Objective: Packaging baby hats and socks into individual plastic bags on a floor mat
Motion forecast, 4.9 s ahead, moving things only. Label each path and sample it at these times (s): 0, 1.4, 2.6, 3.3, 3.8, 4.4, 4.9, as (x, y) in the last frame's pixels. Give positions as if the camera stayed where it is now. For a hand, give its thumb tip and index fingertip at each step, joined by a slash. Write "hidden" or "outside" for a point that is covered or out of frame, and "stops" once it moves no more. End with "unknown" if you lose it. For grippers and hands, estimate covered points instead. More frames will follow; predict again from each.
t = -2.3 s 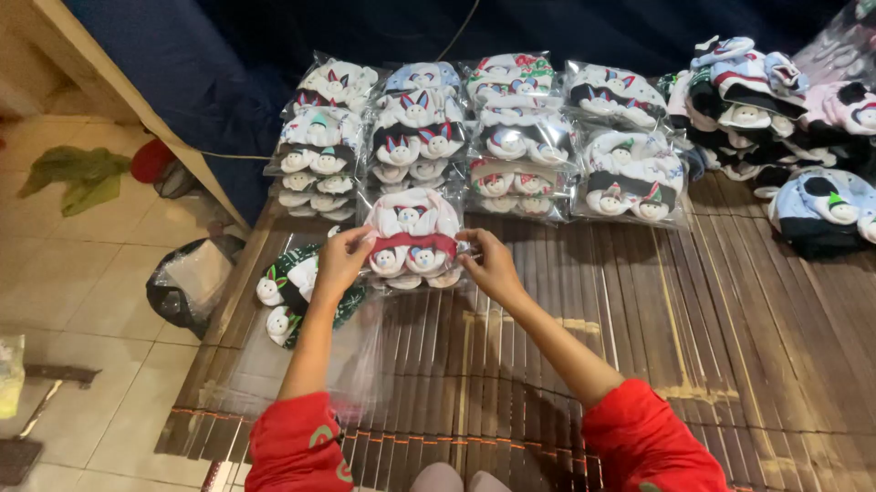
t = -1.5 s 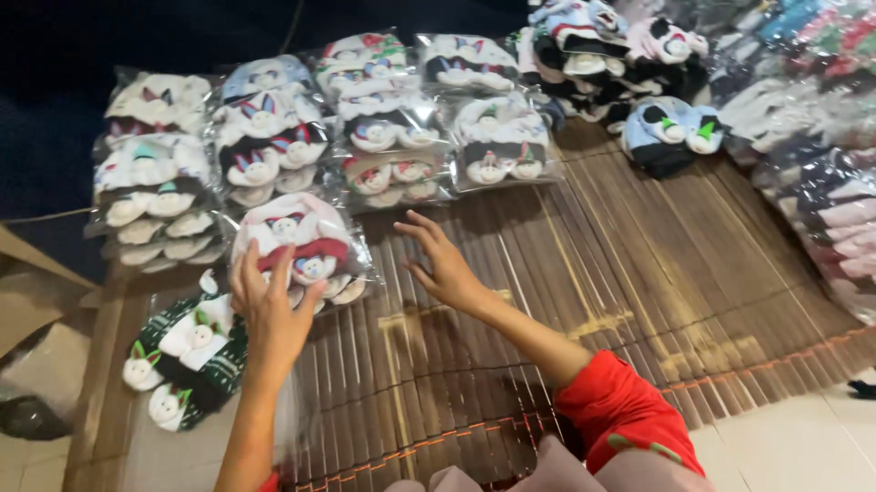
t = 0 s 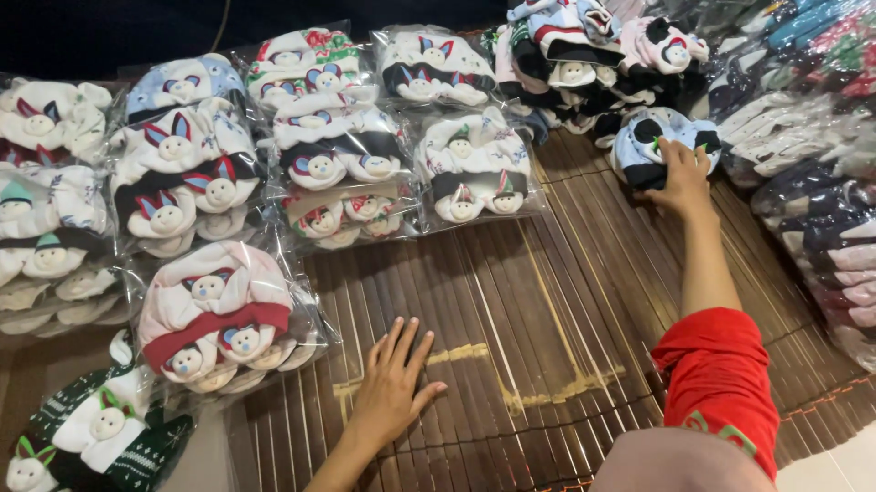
light blue baby hat with black brim: (657, 153) (498, 313) (461, 348) (450, 339) (455, 352) (456, 345) (447, 353)
light blue baby sock with snowman face: (643, 137) (467, 321) (421, 361) (400, 354) (417, 371) (412, 374) (509, 362)
light blue baby sock with snowman face: (698, 142) (527, 319) (527, 310) (457, 386) (507, 373) stops
left hand: (445, 382)/(429, 330) (439, 375)/(419, 322) (472, 376)/(469, 365) (451, 358)/(443, 357) (434, 420)/(445, 381) (439, 430)/(433, 395) (442, 398)/(438, 403)
right hand: (649, 198)/(661, 139) (506, 354)/(506, 344) (543, 314)/(541, 299) (481, 383)/(477, 375) (505, 393)/(494, 375) (442, 393)/(418, 371) (519, 385)/(534, 356)

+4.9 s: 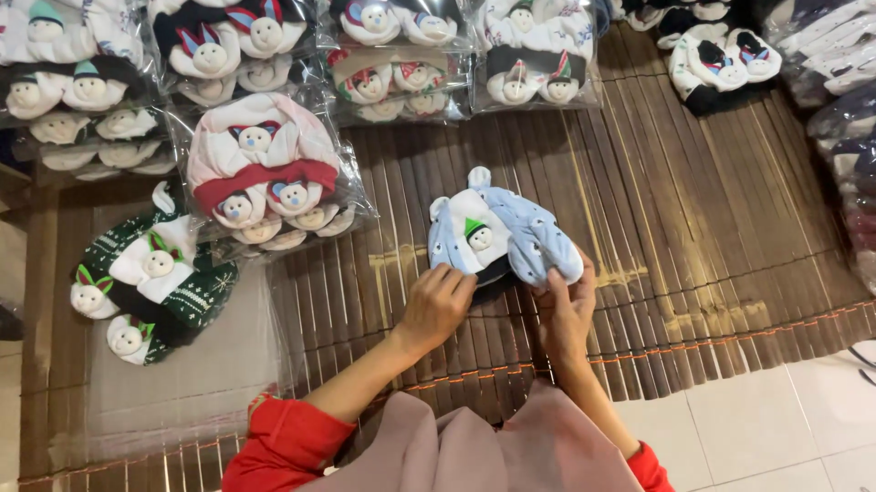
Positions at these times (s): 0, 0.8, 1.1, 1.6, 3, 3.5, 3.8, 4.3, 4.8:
light blue baby hat with black brim: (485, 235) (486, 240) (488, 235) (486, 229) (484, 227) (486, 229) (488, 228) (493, 230) (464, 242)
light blue baby sock with snowman face: (545, 250) (497, 283) (479, 296) (473, 282) (467, 284) (466, 287) (465, 289) (467, 287) (447, 294)
light blue baby sock with snowman face: (534, 264) (534, 264) (534, 264) (511, 276) (514, 274) (512, 273) (519, 274) (520, 277) (496, 278)
left hand: (475, 278)/(470, 282) (467, 294)/(469, 280) (465, 295)/(467, 274) (468, 278)/(460, 279) (464, 288)/(457, 287) (462, 280)/(456, 282) (461, 275)/(455, 280) (461, 263)/(462, 244) (445, 278)/(451, 258)
right hand: (552, 271)/(569, 248) (479, 321)/(469, 308) (550, 256)/(550, 244) (521, 269)/(530, 266) (518, 275)/(527, 261) (516, 273)/(521, 265) (535, 262)/(535, 267) (529, 260)/(529, 256) (514, 265)/(532, 242)

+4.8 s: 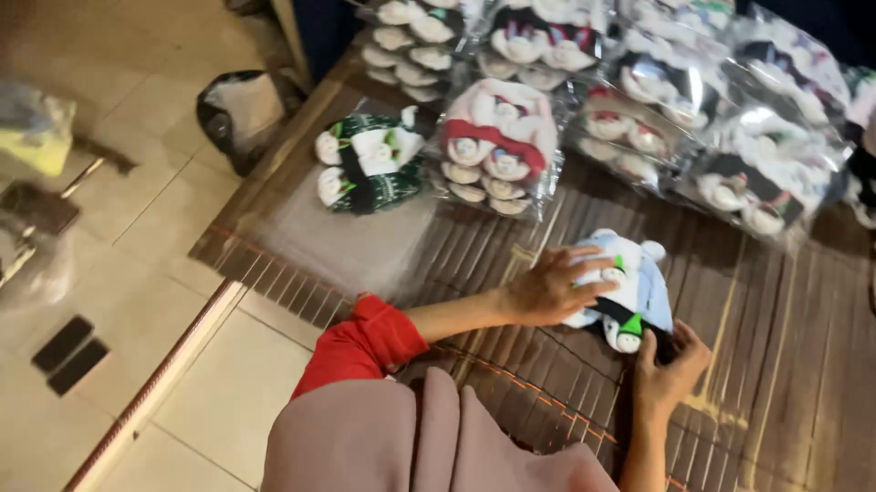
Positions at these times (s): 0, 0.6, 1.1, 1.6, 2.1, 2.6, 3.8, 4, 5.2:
light blue baby hat with black brim: (624, 284) (599, 275) (619, 287) (619, 287) (619, 287) (619, 287) (731, 318) (757, 322) (747, 313)
light blue baby sock with snowman face: (580, 314) (568, 310) (568, 310) (568, 310) (568, 310) (568, 310) (662, 346) (685, 350) hidden
light blue baby sock with snowman face: (624, 335) (628, 335) (628, 335) (628, 335) (628, 335) (628, 335) (727, 366) (748, 369) (685, 356)
clear plastic bag: hidden (355, 258) (363, 258) (364, 257) (366, 256) (453, 298) (576, 293) (597, 286) (630, 297)
left hand: (591, 300)/(616, 284) (369, 254)/(361, 241) (365, 227)/(358, 225) (380, 226)/(378, 218) (388, 210)/(393, 209) (401, 239)/(384, 213) (597, 327)/(615, 279) (618, 307)/(638, 260) (654, 362)/(665, 332)
right hand: (649, 335)/(681, 327) (638, 339)/(655, 326) (558, 332)/(570, 304) (393, 268)/(384, 216) (400, 274)/(388, 244) (501, 319)/(504, 318) (757, 336)/(793, 332) (781, 334)/(826, 329) (716, 323)/(745, 304)

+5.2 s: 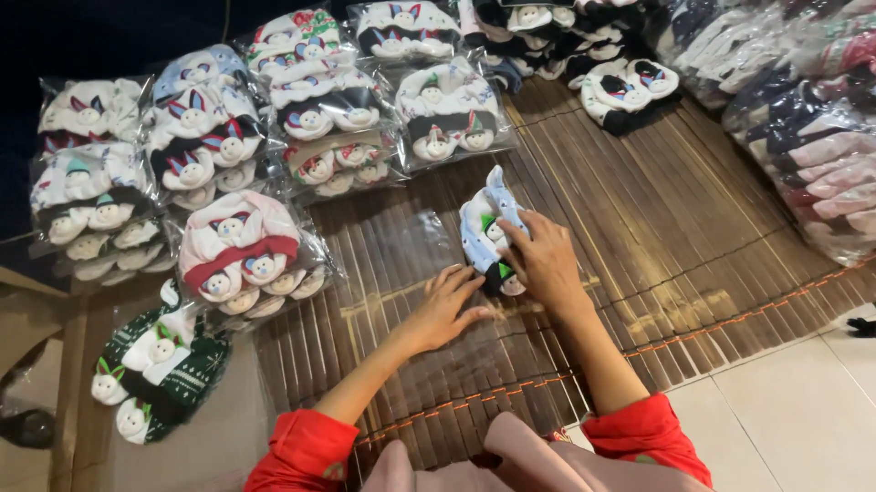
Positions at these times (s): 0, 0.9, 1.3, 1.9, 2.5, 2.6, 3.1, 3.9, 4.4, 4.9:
light blue baby hat with black brim: (493, 232) (516, 211) (512, 209) (482, 232) (436, 330) (445, 325) (441, 288) (427, 285) (435, 285) (430, 277)
light blue baby sock with snowman face: (511, 283) hidden hidden hidden hidden hidden hidden (465, 309) (470, 313) (464, 303)
clear plastic bag: (435, 280) (419, 251) (416, 253) (397, 250) (379, 248) (384, 246) (399, 243) (398, 245) (405, 244) (398, 237)
left hand: (487, 312)/(482, 280) (434, 300)/(422, 270) (425, 304)/(414, 303) (409, 299)/(410, 300) (402, 299)/(414, 276) (400, 298)/(414, 276) (409, 308)/(425, 285) (423, 311)/(417, 305) (424, 310)/(423, 289) (413, 300)/(426, 288)
right hand: (498, 248)/(498, 221) (522, 232)/(524, 215) (519, 229)/(521, 213) (515, 260)/(514, 245) (471, 343)/(461, 329) (478, 334)/(472, 320) (467, 308)/(465, 291) (481, 279)/(480, 260) (482, 291)/(496, 259) (459, 317)/(458, 302)

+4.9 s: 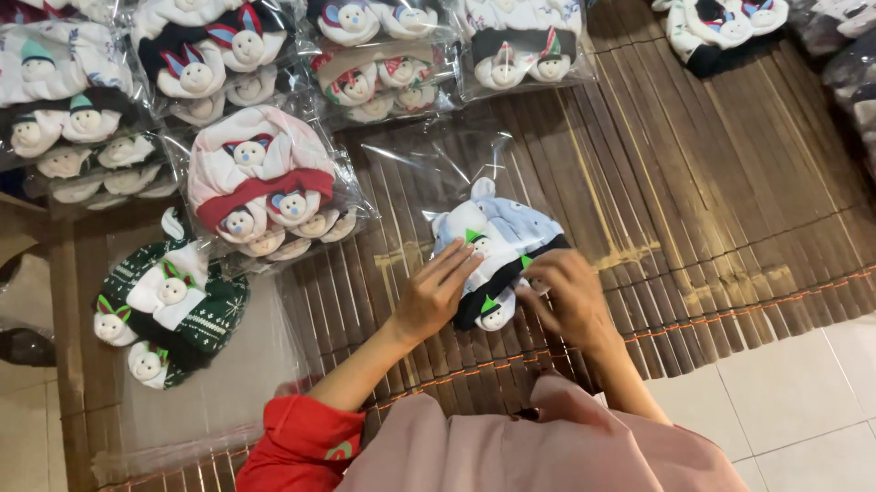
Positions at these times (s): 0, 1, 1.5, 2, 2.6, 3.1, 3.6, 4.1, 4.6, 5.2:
light blue baby hat with black brim: (494, 243) (494, 223) (486, 214) (490, 206) (485, 207) (495, 204) (498, 200) (499, 200) (497, 193) (494, 190)
light blue baby sock with snowman face: (494, 312) (497, 283) (487, 271) (487, 269) (474, 267) hidden hidden hidden (488, 243) (484, 241)
light blue baby sock with snowman face: (535, 277) (538, 247) (527, 249) (532, 245) (522, 250) (537, 243) (543, 233) (544, 233) (541, 231) (537, 226)
clear plastic bag: (454, 191) (452, 178) (457, 171) (456, 163) (449, 165) (454, 164) (455, 159) (456, 158) (451, 159) (446, 159)
left hand: (468, 266)/(485, 254) (436, 252)/(446, 216) (485, 289)/(443, 219) (464, 273)/(394, 214) (449, 263)/(390, 209) (449, 264)/(388, 209) (448, 267)/(405, 212) (444, 264)/(397, 212) stops
right hand: (519, 288)/(521, 272) (494, 299)/(498, 258) (534, 224)/(536, 189) (543, 220)/(553, 184) (538, 227)/(544, 193) (470, 284)/(450, 264) (488, 254)/(469, 241) (471, 273)/(464, 249) (476, 257)/(465, 239) (485, 259)/(469, 242)

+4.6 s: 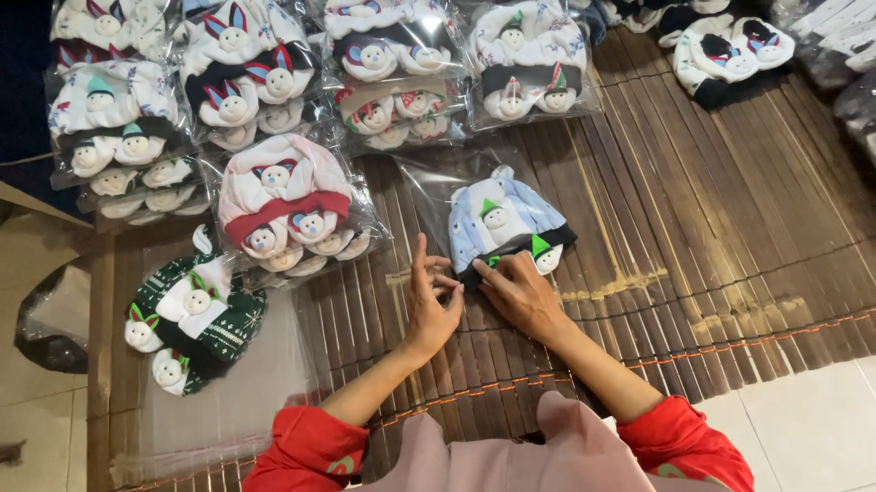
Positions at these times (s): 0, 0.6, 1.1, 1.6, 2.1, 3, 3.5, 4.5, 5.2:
light blue baby hat with black brim: (505, 220) (502, 217) (496, 220) (493, 226) (492, 227) (493, 216) (488, 241) (493, 257) (483, 221)
light blue baby sock with snowman face: (495, 267) (491, 265) (490, 275) (480, 282) (481, 283) (477, 267) (479, 296) (486, 316) (471, 275)
light blue baby sock with snowman face: (546, 257) (541, 252) (533, 261) (527, 271) (527, 276) (528, 247) (529, 274) (534, 293) (519, 257)
clear plastic bag: (463, 189) (458, 188) (458, 194) (463, 198) (472, 205) (479, 211) (477, 236) (473, 242) (474, 227)
left hand: (458, 288)/(417, 238) (453, 285)/(414, 235) (469, 288)/(473, 262) (453, 276)/(465, 270) (484, 295)/(479, 270) (522, 347)/(518, 302) (520, 385)/(510, 330) (518, 400)/(509, 367) (519, 411)/(530, 347)
right hand: (484, 280)/(474, 262) (491, 282)/(477, 265) (545, 258)/(546, 218) (559, 255)/(550, 233) (518, 293)/(522, 250) (515, 274)/(509, 265) (512, 323)/(499, 289) (518, 334)/(491, 300) (475, 302)/(477, 256)

